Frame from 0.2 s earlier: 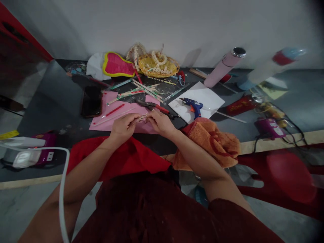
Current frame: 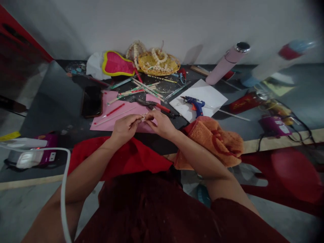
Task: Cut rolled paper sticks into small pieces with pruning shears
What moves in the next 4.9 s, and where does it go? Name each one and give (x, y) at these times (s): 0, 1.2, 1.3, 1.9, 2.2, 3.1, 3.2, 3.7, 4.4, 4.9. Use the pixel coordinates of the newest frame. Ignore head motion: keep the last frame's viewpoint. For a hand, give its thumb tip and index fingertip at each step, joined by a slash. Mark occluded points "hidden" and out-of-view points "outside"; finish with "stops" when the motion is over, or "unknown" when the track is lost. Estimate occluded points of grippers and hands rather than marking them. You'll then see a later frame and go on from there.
pruning shears with red and black handles: (150, 104) (150, 104) (150, 104) (150, 104) (150, 104) (150, 104) (150, 104) (150, 104) (148, 103) (168, 94)
right hand: (146, 121)/(146, 120) (145, 124)/(144, 123) (145, 125)/(144, 123) (145, 124)/(144, 123) (145, 125)/(144, 123) (145, 125)/(144, 123) (145, 125)/(145, 123) (149, 118)/(148, 117) (154, 112)/(155, 110) (160, 100)/(163, 100)

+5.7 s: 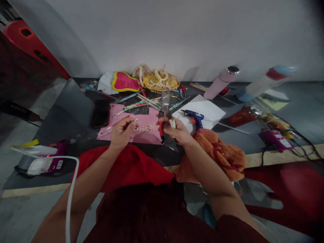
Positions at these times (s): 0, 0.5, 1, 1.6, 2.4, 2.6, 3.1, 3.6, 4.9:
pruning shears with red and black handles: (165, 117) (155, 124) (154, 125) (153, 127) (155, 127) stops
cream rolled paper stick: (133, 122) (135, 122) (136, 125) (136, 126) (137, 128) stops
left hand: (135, 122)/(136, 122) (136, 122)/(136, 123) (140, 125)/(140, 126) (141, 127)/(142, 128) (140, 128)/(143, 131) (140, 128)/(144, 133) (141, 130)/(144, 134) stops
right hand: (163, 130)/(160, 122) (158, 133)/(153, 125) (157, 134)/(152, 126) (154, 133)/(154, 119) (157, 131)/(153, 120) stops

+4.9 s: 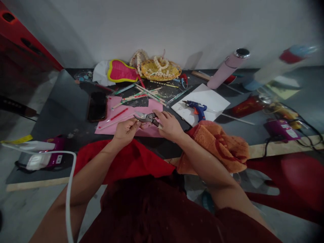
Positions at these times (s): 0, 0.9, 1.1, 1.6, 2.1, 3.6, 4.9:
left hand: (140, 122)/(144, 128) (138, 120)/(142, 122) (138, 120)/(142, 124) (138, 121)/(141, 124) (138, 120)/(141, 124) (140, 121)/(143, 123) (140, 122)/(144, 124)
right hand: (157, 124)/(153, 111) (159, 123)/(155, 107) (158, 123)/(155, 108) (157, 122)/(155, 107) (157, 124)/(154, 118) (154, 125)/(153, 116) (156, 124)/(153, 110)

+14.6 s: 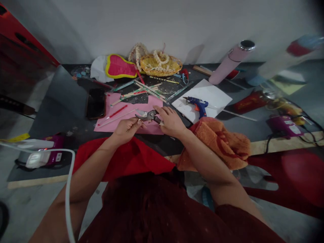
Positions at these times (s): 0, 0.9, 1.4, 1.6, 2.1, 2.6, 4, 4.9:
pruning shears with red and black handles: (155, 117) (155, 117) (154, 116) (155, 117) (155, 117) (161, 109) (167, 110) (165, 109)
cream rolled paper stick: (138, 120) (137, 120) (136, 118) (137, 120) (137, 119) (132, 112) (148, 127) (146, 121)
left hand: (142, 121)/(146, 128) (140, 120)/(145, 125) (139, 119)/(143, 122) (141, 121)/(145, 126) (142, 120)/(146, 126) (134, 114)/(139, 114) (145, 128)/(147, 131) (143, 124)/(146, 120)
right hand: (161, 123)/(154, 106) (159, 123)/(154, 107) (156, 121)/(152, 108) (159, 121)/(153, 107) (160, 121)/(152, 109) (160, 115)/(161, 100) (151, 123)/(150, 134) (163, 113)/(165, 112)

